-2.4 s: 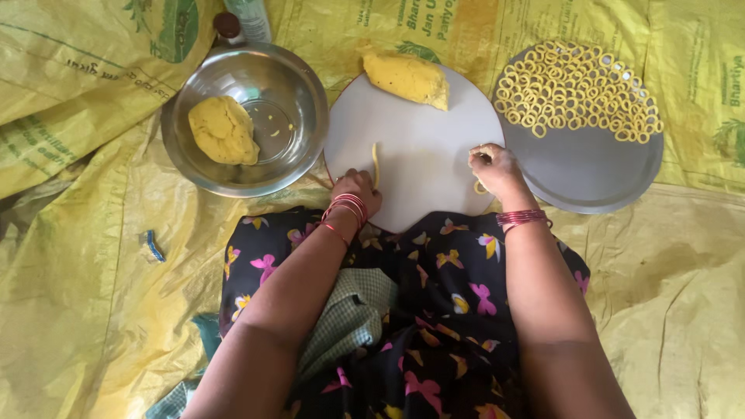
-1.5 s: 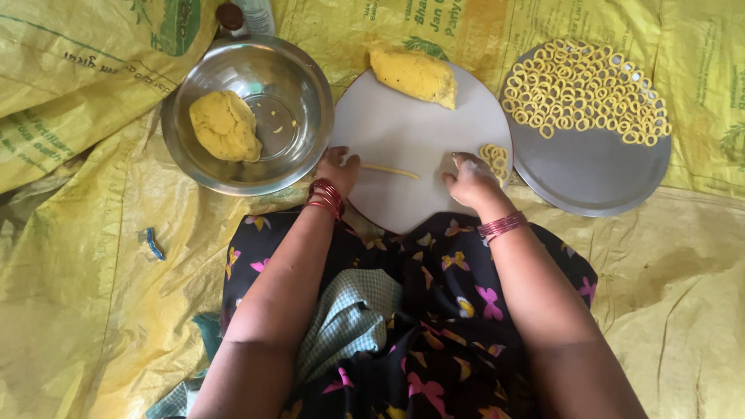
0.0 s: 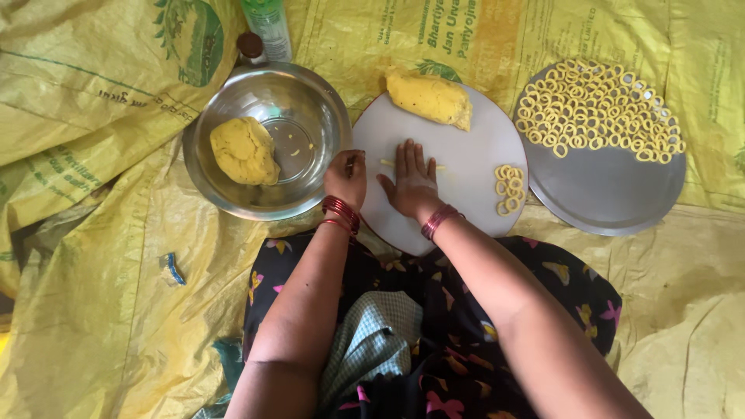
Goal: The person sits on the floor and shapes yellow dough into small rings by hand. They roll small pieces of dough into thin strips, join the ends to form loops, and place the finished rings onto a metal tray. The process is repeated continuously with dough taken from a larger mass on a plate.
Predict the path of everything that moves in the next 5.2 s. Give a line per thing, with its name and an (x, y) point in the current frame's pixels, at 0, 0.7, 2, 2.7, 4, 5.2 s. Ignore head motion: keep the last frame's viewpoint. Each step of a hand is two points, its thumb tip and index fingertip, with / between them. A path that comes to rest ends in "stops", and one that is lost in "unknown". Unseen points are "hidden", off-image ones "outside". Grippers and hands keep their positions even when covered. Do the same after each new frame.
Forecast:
thin yellow dough strip: (412, 165) (413, 169) (417, 190) (417, 200) (424, 182) (428, 193)
right hand: (379, 176)/(403, 143) (371, 187)/(391, 152) (370, 225)/(383, 187) (378, 249)/(391, 211) (381, 207)/(399, 171) (404, 229)/(425, 195)

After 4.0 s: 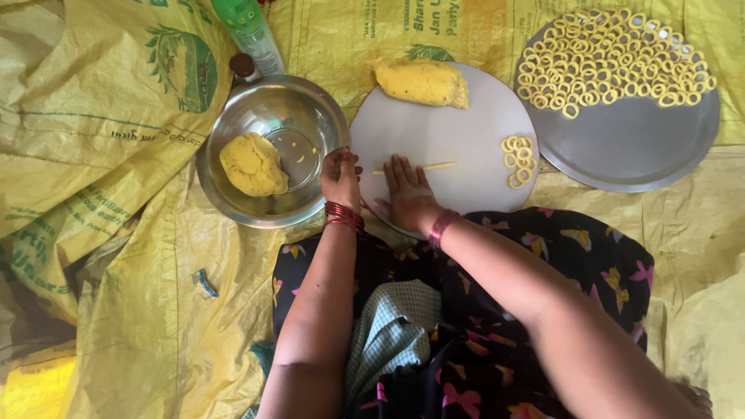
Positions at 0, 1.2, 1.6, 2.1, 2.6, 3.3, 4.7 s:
right hand: (375, 201)/(389, 162) (401, 219)/(419, 181) (403, 194)/(418, 159) (411, 179)/(431, 146) (429, 213)/(447, 176) (423, 196)/(437, 159) (431, 189)/(452, 156)

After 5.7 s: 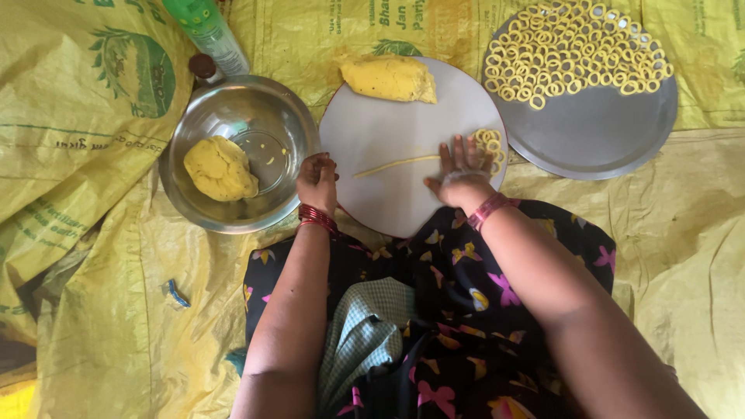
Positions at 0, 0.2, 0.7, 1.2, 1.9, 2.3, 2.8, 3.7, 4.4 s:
left hand: (329, 162)/(328, 156) (330, 163)/(328, 157) (330, 163)/(329, 157) (332, 162)/(329, 157) (331, 163)/(329, 158) (331, 164)/(329, 158) (333, 163)/(332, 158) (397, 212)/(360, 181) (396, 226)/(363, 192)
right hand: (425, 179)/(443, 143) (440, 203)/(450, 167) (429, 174)/(445, 140) (435, 188)/(448, 152) (423, 195)/(437, 162) (414, 177)/(431, 142) (428, 194)/(449, 161) (421, 202)/(445, 166) (411, 222)/(436, 180)

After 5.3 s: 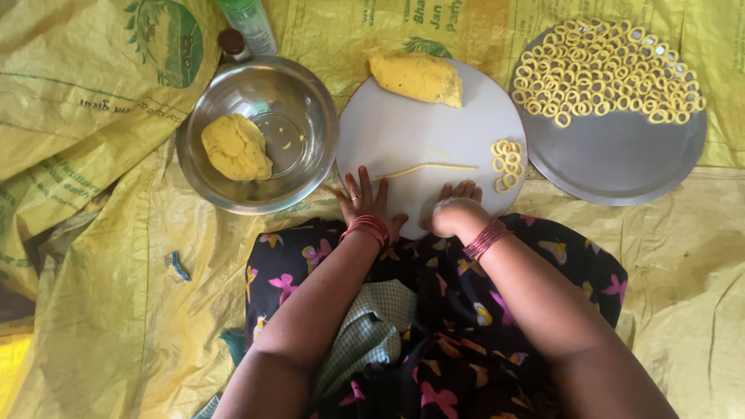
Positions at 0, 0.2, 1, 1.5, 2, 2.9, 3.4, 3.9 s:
left hand: (405, 220)/(383, 178) (402, 188)/(381, 148) (405, 188)/(388, 150) (410, 215)/(397, 175) (406, 209)/(388, 169) (400, 215)/(375, 175) (400, 212)/(375, 173) (398, 196)/(366, 159)

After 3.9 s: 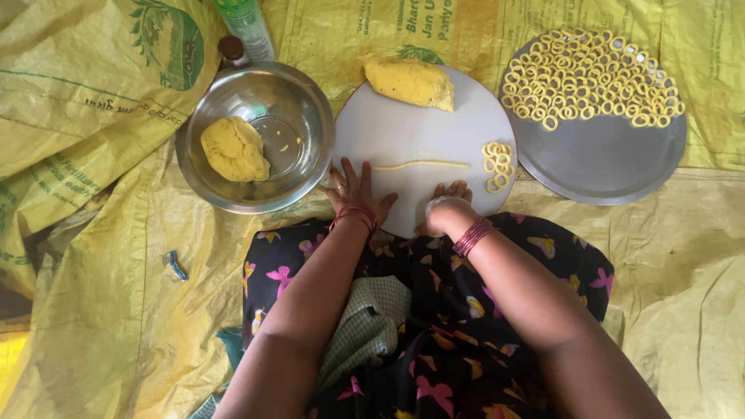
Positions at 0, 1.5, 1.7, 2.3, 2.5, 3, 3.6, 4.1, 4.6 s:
thin yellow dough strip: (413, 162) (439, 175) (433, 178) (455, 173) (448, 161) stops
left hand: (396, 197)/(364, 161) (403, 179)/(405, 184) (403, 177)/(407, 182) (405, 179)/(409, 176) (399, 172)/(406, 168) (391, 177)/(400, 171) (404, 195)/(409, 194) (398, 189)/(404, 185) (399, 188)/(404, 187)
right hand: (414, 232)/(442, 183) (428, 183)/(440, 173) (415, 186)/(414, 164) (441, 159)/(437, 149) (445, 172)/(434, 171) (434, 188)/(428, 184) (423, 184)/(421, 169) (427, 190)/(414, 163) (431, 185)/(423, 170)

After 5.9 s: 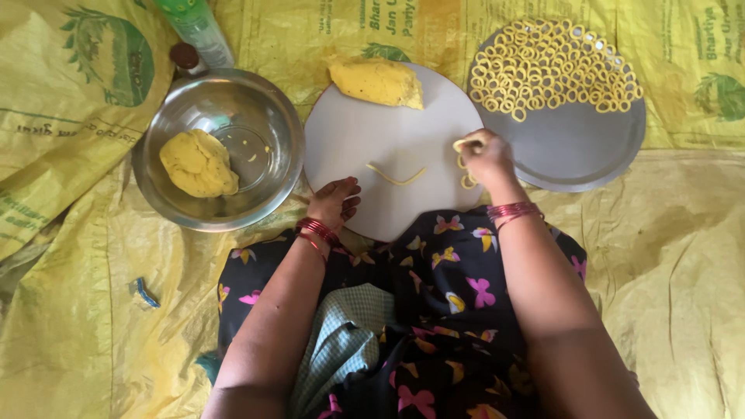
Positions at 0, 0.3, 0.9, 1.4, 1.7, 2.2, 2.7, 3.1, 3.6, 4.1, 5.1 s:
thin yellow dough strip: (397, 182) (397, 182) (367, 197) (332, 235) (362, 225) (400, 204) hidden hidden hidden (403, 210) hidden
small yellow dough ring: (461, 145) (470, 133) stops
small yellow dough ring: hidden hidden hidden hidden hidden (363, 199) (360, 184) (372, 186) (371, 186) (369, 181) (371, 191)
left hand: (351, 180)/(354, 182) (344, 177)/(347, 180) (348, 181)/(348, 182) (361, 180)/(378, 188) (372, 199)/(378, 197) (358, 182)/(367, 185) (346, 172)/(354, 172) (362, 184)/(367, 183) (366, 190)/(370, 190) (368, 188)/(372, 183) (353, 177)/(369, 178)
right hand: (459, 147)/(461, 142) (468, 142)/(474, 131) (396, 189)/(398, 185) (391, 203)/(383, 199) (387, 200)/(382, 190) (397, 184)/(396, 180) (376, 199)/(374, 195) (387, 187)/(385, 181) (382, 194)/(366, 177) (409, 177)/(401, 156) (384, 193)/(374, 175)

